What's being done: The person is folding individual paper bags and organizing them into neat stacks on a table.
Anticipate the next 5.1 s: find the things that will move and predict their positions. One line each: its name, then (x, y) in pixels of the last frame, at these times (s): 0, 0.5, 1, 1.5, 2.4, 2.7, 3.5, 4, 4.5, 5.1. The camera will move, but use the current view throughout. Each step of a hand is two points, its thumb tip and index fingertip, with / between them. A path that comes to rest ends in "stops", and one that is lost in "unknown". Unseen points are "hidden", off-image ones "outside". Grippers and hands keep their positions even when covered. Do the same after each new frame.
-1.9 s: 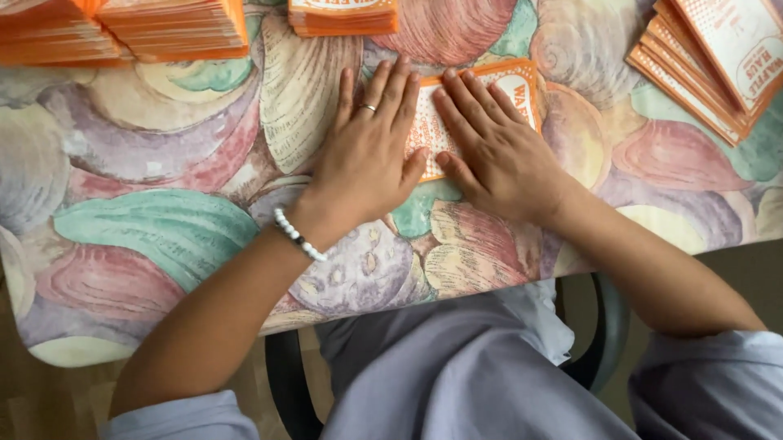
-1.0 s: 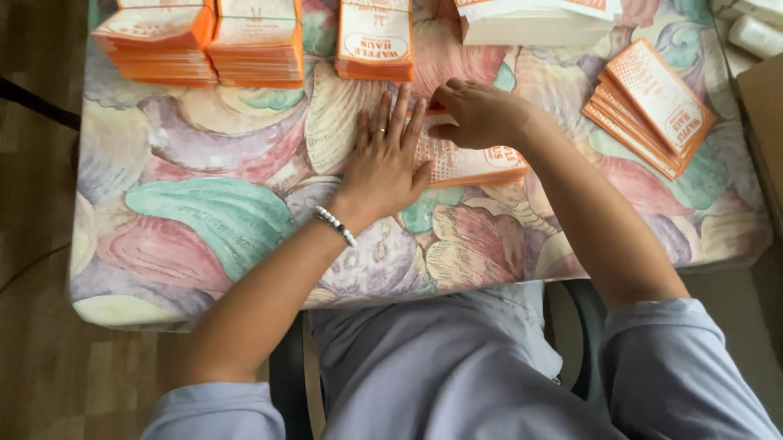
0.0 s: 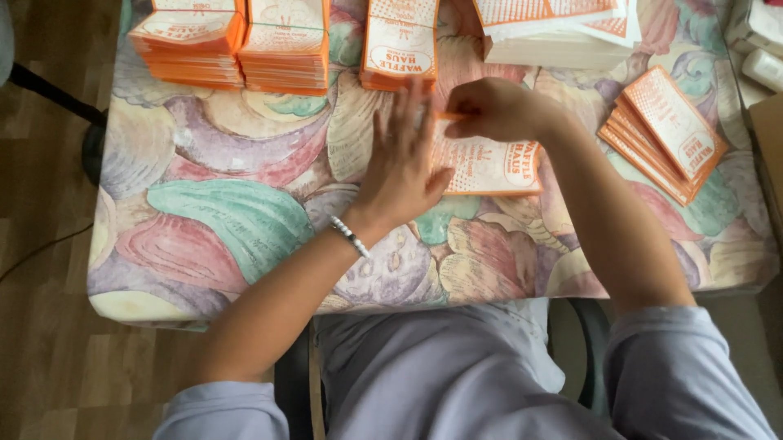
stack of folded orange and white paper bags: (475, 156) (494, 104) (493, 105) (492, 108) (486, 135) (487, 171) (468, 222) (443, 183) (463, 164) (463, 161)
left hand: (458, 168)/(429, 96) (487, 116)/(469, 99) (497, 115)/(470, 95) (495, 118)/(467, 106) (485, 112)/(484, 78) (492, 131)/(485, 120) (444, 161)/(444, 157) (409, 141)/(414, 125) (437, 156)/(435, 106) (414, 124)/(412, 111)
right hand: (448, 132)/(471, 123) (526, 118)/(533, 68) (542, 127)/(558, 47) (525, 116)/(532, 60) (537, 114)/(545, 91) (537, 129)/(540, 108) (472, 147)/(471, 134) (463, 178)/(455, 159) (499, 143)/(485, 141) (529, 168)/(527, 160)

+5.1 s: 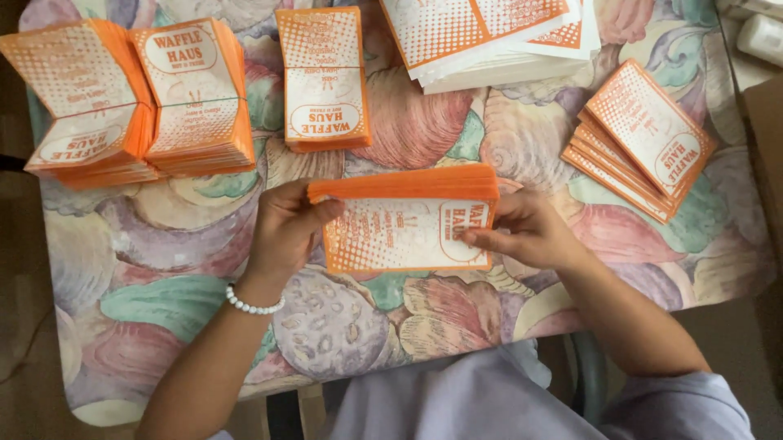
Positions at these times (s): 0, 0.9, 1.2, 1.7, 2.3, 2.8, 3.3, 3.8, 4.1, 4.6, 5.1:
stack of folded orange and white paper bags: (407, 222) (373, 85) (347, 101) (349, 102) (448, 148) (443, 121) (430, 173) (426, 200) (431, 212) (423, 197) (416, 196)
rubber-banded stack of orange and white paper bags: (324, 76) (324, 76) (319, 87) (319, 90) (329, 101) (341, 236) (350, 303) (352, 312) (336, 324) (322, 322) (322, 322)
left hand: (342, 204)/(339, 189) (296, 79)/(319, 72) (323, 77)/(324, 82) (313, 71)/(320, 63) (314, 123)/(330, 120) (328, 205)/(337, 198) (339, 247)/(334, 253) (325, 231)/(335, 240) (325, 235)/(336, 235) (349, 246)/(351, 252) (333, 264)/(339, 270)
right hand: (468, 241)/(467, 231) (454, 123)/(431, 114) (408, 154)/(381, 135) (409, 149)/(385, 130) (507, 109)/(526, 116) (506, 101)/(496, 112) (484, 162)/(477, 167) (472, 195)/(468, 195) (474, 201)/(465, 195) (458, 188)/(461, 193) (458, 186)/(458, 187)

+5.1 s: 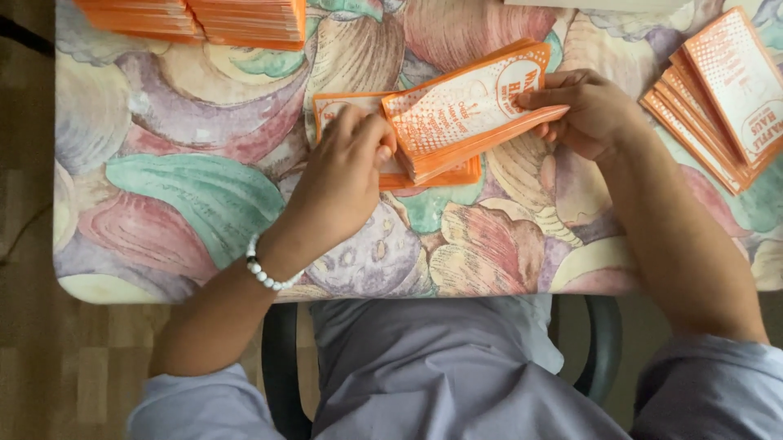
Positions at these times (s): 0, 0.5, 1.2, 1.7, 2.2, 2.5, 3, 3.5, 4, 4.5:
stack of folded orange and white paper bags: (471, 110) (467, 108) (450, 106) (466, 91) (486, 77) (466, 94) (466, 101) (465, 91) (470, 96) (462, 91)
rubber-banded stack of orange and white paper bags: (394, 147) (394, 147) (394, 147) (369, 115) (420, 47) (442, 42) (458, 75) (466, 65) (473, 75) (468, 66)
left hand: (379, 148)/(385, 155) (408, 173)/(400, 166) (420, 196)/(420, 171) (361, 107)/(352, 91) (385, 80)/(382, 43) (405, 115)/(385, 59) (407, 112)/(393, 67) (432, 106)/(403, 67) (423, 107)/(406, 76) (423, 108)/(402, 70)
right hand: (522, 104)/(521, 105) (516, 104)/(523, 113) (505, 113)/(496, 108) (519, 101)/(514, 110) (541, 82)/(537, 86) (517, 99)/(538, 74) (527, 92)/(544, 80) (504, 95)/(568, 10) (503, 96)/(588, 17) (526, 79)/(548, 75)

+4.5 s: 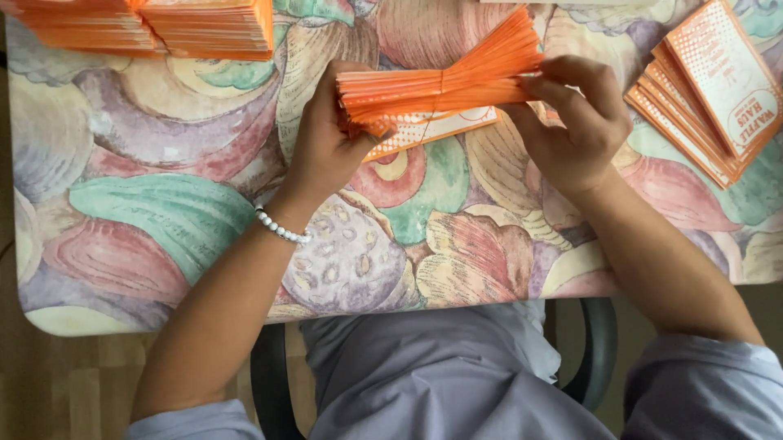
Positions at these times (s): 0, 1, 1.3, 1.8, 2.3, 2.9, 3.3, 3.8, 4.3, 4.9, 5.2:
stack of folded orange and white paper bags: (438, 104) (435, 109) (427, 98) (441, 113) (437, 110) (460, 26) (463, 61) (471, 61) (471, 68) (446, 79) (492, 58)
rubber-banded stack of orange and white paper bags: (440, 81) (429, 97) (421, 77) (441, 90) (436, 88) outside (470, 21) (476, 30) (469, 47) (438, 71) (478, 59)
left hand: (398, 124)/(374, 85) (387, 110)/(372, 69) (374, 98)/(355, 48) (373, 67)/(364, 99) (391, 66)/(388, 75) (479, 70)/(404, 12) (411, 37)/outside (473, 100)/(431, 26) (445, 22)/(426, 44) outside/(378, 17) (493, 95)/(476, 72)
right hand: (504, 89)/(527, 84) (418, 177)/(416, 145) (502, 104)/(560, 27) (507, 118)/(541, 19) (440, 136)/(447, 11) (506, 50)/(530, 1) (529, 46)/(507, 26) (579, 61)/outside (526, 40)/outside (507, 30)/(494, 36) outside/(535, 17)

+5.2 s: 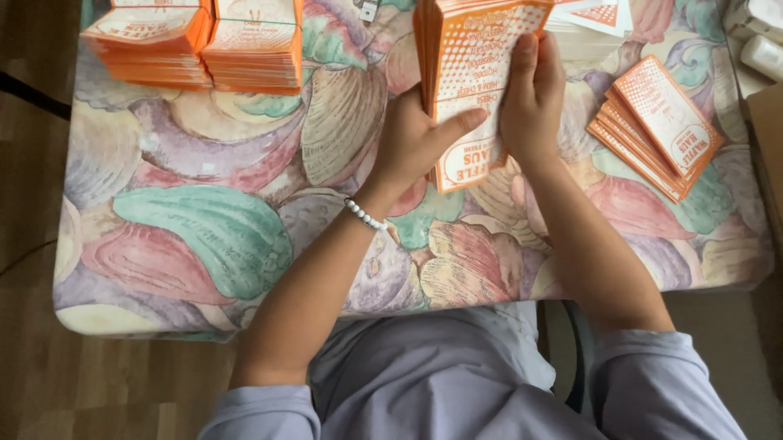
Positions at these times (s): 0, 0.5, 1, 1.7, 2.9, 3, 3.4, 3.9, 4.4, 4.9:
stack of folded orange and white paper bags: (480, 88) (443, 74) (446, 104) (457, 111) (440, 113) (441, 111) (469, 118) (463, 118) (448, 153) outside
rubber-banded stack of orange and white paper bags: (471, 83) (438, 72) (446, 89) (459, 96) (443, 97) (445, 95) (471, 107) (468, 106) (452, 144) outside
left hand: (481, 114)/(467, 99) (431, 69)/(427, 77) (412, 108)/(379, 8) (413, 114)/(406, 81) (418, 60)/(420, 42) (415, 59)/(423, 65) (477, 104)/(482, 59) (448, 119)/(431, 100) (461, 130)/(458, 78) outside
right hand: (528, 42)/(510, 59) (485, 80)/(477, 110) (466, 113)/(496, 102) (580, 75)/(534, 20) (475, 109)/(481, 87) (471, 117)/(478, 85) (486, 125)/(497, 93) (495, 127)/(493, 75) (483, 122)/(500, 123) outside

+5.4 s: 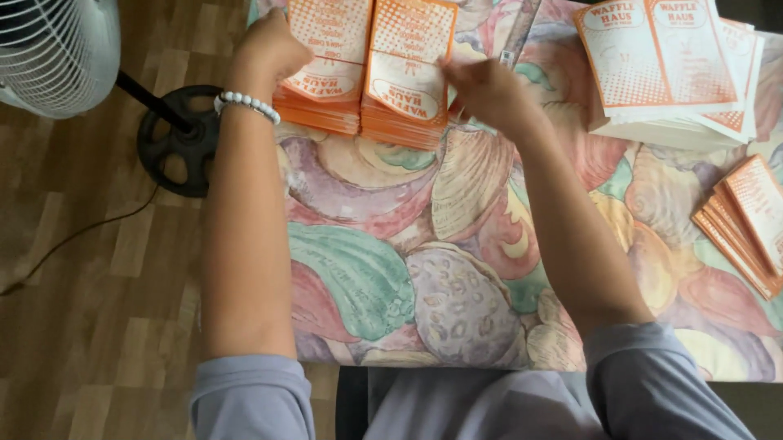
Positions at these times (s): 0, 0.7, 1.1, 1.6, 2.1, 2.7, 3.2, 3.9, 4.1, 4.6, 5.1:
small loose pile of folded orange and white paper bags: (749, 222) (749, 222) (749, 222) (749, 222) (755, 231) (768, 252) outside outside outside outside outside
unfolded Waffle Haus printed paper sheet: (656, 55) (656, 55) (656, 55) (656, 55) (656, 55) (656, 55) (656, 55) (656, 55) (656, 55) (656, 55) (675, 52)
left hand: (308, 54)/(292, 40) (362, 41)/outside (372, 56)/(369, 9) (426, 92)/(433, 70) (776, 260)/(715, 247) outside/(755, 229) outside/(780, 214) outside outside (652, 128)/(677, 74) (689, 78)/(685, 80)
right hand: (437, 64)/(458, 90) (384, 73)/(383, 35) (379, 77)/(381, 37) (538, 90)/(535, 62) (765, 200)/(778, 204) (773, 213)/outside outside outside outside (773, 163)/outside (710, 93)/(695, 88)

